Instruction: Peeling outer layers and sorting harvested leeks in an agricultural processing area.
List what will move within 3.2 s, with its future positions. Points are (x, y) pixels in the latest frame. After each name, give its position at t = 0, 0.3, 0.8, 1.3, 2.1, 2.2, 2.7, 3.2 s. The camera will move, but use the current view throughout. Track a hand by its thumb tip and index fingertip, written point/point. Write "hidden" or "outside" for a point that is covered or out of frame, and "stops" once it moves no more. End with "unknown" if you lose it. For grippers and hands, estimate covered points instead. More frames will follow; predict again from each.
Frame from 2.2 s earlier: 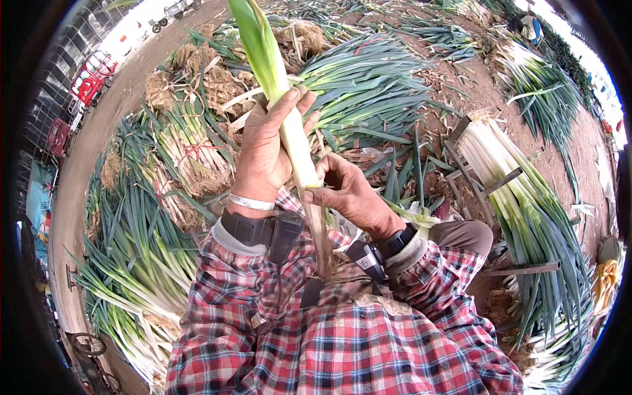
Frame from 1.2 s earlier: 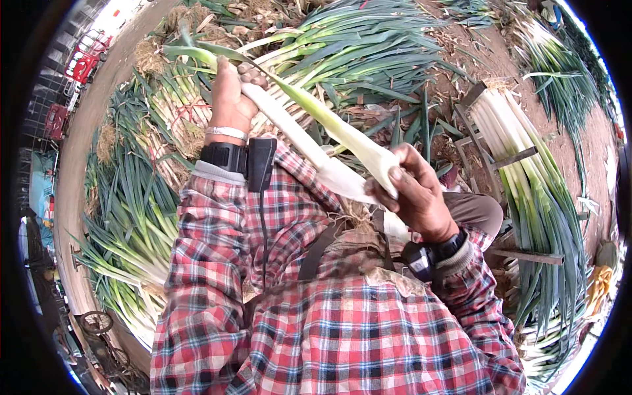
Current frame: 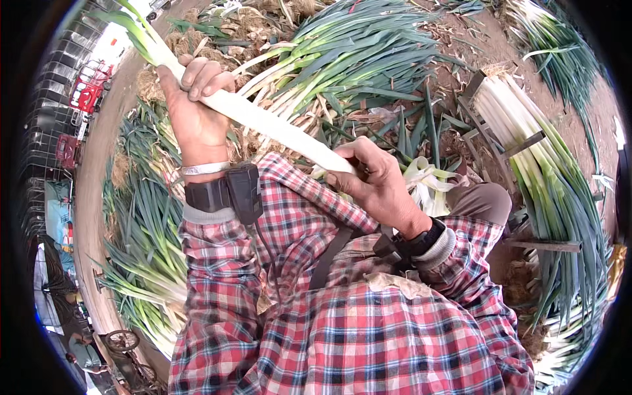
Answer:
slender leek: (252, 117) (246, 113) (289, 62) (44, 275) hidden hidden hidden hidden
bunch of leek leaves and peelings: (423, 180) (423, 180) hidden hidden (410, 198) (398, 194) (379, 215) (351, 152)
left hand: (154, 66)/(176, 62) (153, 85)/(172, 78) (326, 86)/(320, 78) (64, 326)/(68, 313) (341, 128)/(313, 118) (327, 151)/(295, 154) (362, 236)/(354, 227) (351, 161)/(333, 152)
right hand: (328, 174)/(334, 157) (319, 180)/(332, 167) (360, 163)/(368, 154) (377, 157)/(377, 147) (435, 180)/(451, 187) (430, 174)/(446, 185) (382, 192)/(394, 192) (363, 152)/(361, 151)

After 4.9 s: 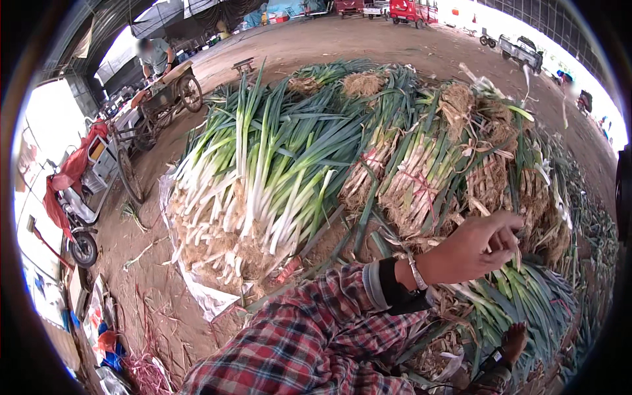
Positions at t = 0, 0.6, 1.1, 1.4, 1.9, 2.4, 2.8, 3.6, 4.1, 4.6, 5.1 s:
thick leek with broad leaves: hidden hidden hidden (439, 304) (453, 322) (457, 333) (508, 323) (477, 317) (477, 345) (461, 340) (455, 310)
left hand: (503, 257)/(515, 219) (528, 382)/(560, 346) (532, 331)/(541, 319) (418, 300)/(424, 290) (420, 317)/(418, 305) (386, 311)/(393, 298) (427, 314)/(444, 286) (557, 274)/(554, 259) (575, 240)/(571, 238) (526, 218)/(516, 212) (503, 253)/(516, 246)
right hand: (516, 323)/(512, 327) outside outside (439, 366)/(436, 366) (440, 356)/(434, 355) (458, 336)/(453, 327) (533, 338)/(535, 324) outside (398, 393)/(428, 376) outside outside/(434, 394)

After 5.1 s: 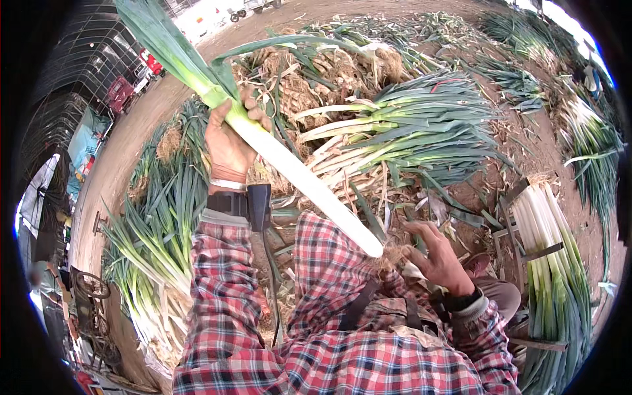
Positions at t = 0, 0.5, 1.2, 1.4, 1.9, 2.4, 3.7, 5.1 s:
thick leek with broad leaves: (281, 160) (337, 184) (346, 174) (354, 173) (378, 170) (378, 169) (356, 178) (377, 172)
left hand: (225, 98)/(249, 87) (307, 87)/(332, 83) (330, 87)/(345, 92) (319, 77)/(352, 78) (360, 83)/(383, 87) (365, 85)/(380, 87) (341, 74)/(352, 79) (347, 72)/(346, 68)
right hand: (400, 255)/(405, 226) (347, 202)/(344, 176) (375, 236)/(379, 226) (403, 249)/(403, 236) (382, 131)/(393, 130) (389, 129)/(396, 133) (414, 243)/(412, 225) (408, 199)/(416, 200)

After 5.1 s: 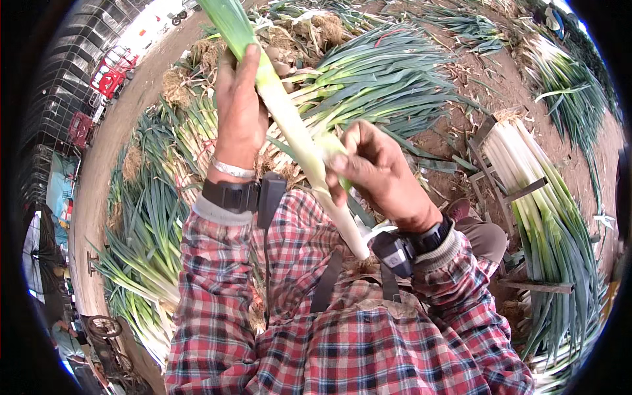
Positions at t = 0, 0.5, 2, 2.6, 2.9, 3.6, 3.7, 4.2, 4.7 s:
thick leek with broad leaves: (299, 140) (286, 124) (205, 121) (206, 130) (170, 139) (190, 150) (202, 156) (231, 150) (202, 152)
left hand: (242, 48)/(247, 44) (190, 49)/(224, 38) (96, 48)/(107, 44) (116, 9)/(127, 3) unknown
right hand: (333, 163)/(346, 161) (319, 153)/(328, 131) (396, 236)/(400, 214) (277, 205)/(280, 165) (264, 229)/(251, 186) (280, 225)/(286, 214) (314, 240)/(321, 230) (345, 242)/(355, 220) (381, 257)/(381, 234)

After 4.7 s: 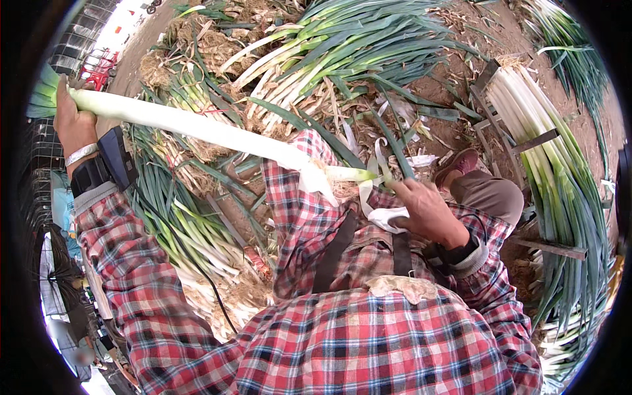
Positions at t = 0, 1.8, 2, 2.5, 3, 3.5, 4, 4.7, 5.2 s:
thick leek with broad leaves: (183, 122) (182, 139) (184, 138) (180, 136) (181, 153) (189, 174) (193, 176) (191, 192) (190, 191)
left hand: (82, 89)/(74, 70) (93, 129)/(84, 103) (97, 126)/(84, 101) (84, 116)/(71, 91) (39, 132)/(47, 134) (47, 154)/(57, 146) (66, 155)/(73, 160) (48, 191)/(49, 174) (50, 187)/(51, 176)
right hand: (386, 213)/(383, 187) (312, 173)/(316, 158) (311, 170)/(320, 160) (310, 172)/(320, 164) (350, 146)/(354, 135) (320, 191)/(319, 174) (316, 189)/(321, 177) (319, 196)/(319, 181) (318, 195)/(318, 181)

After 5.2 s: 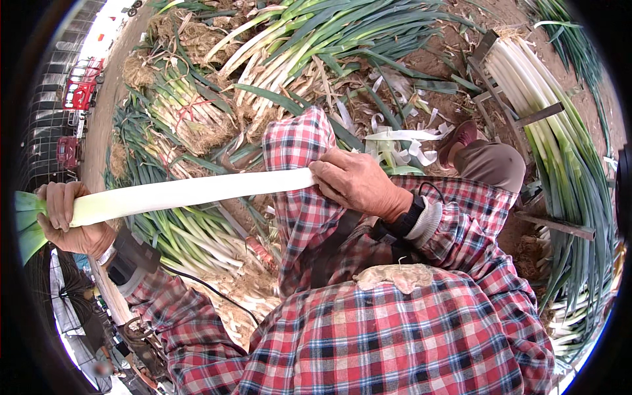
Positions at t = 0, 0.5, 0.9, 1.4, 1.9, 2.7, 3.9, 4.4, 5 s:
thick leek with broad leaves: (173, 194) (172, 200) (111, 147) outside outside hidden (576, 92) (570, 102) (561, 108)
left hand: (40, 213)/(39, 201) (31, 242)/(34, 230) unknown
right hand: (312, 181)/(311, 167) (324, 153)/(330, 152) (330, 145)/(333, 146) (343, 37)/outside unknown

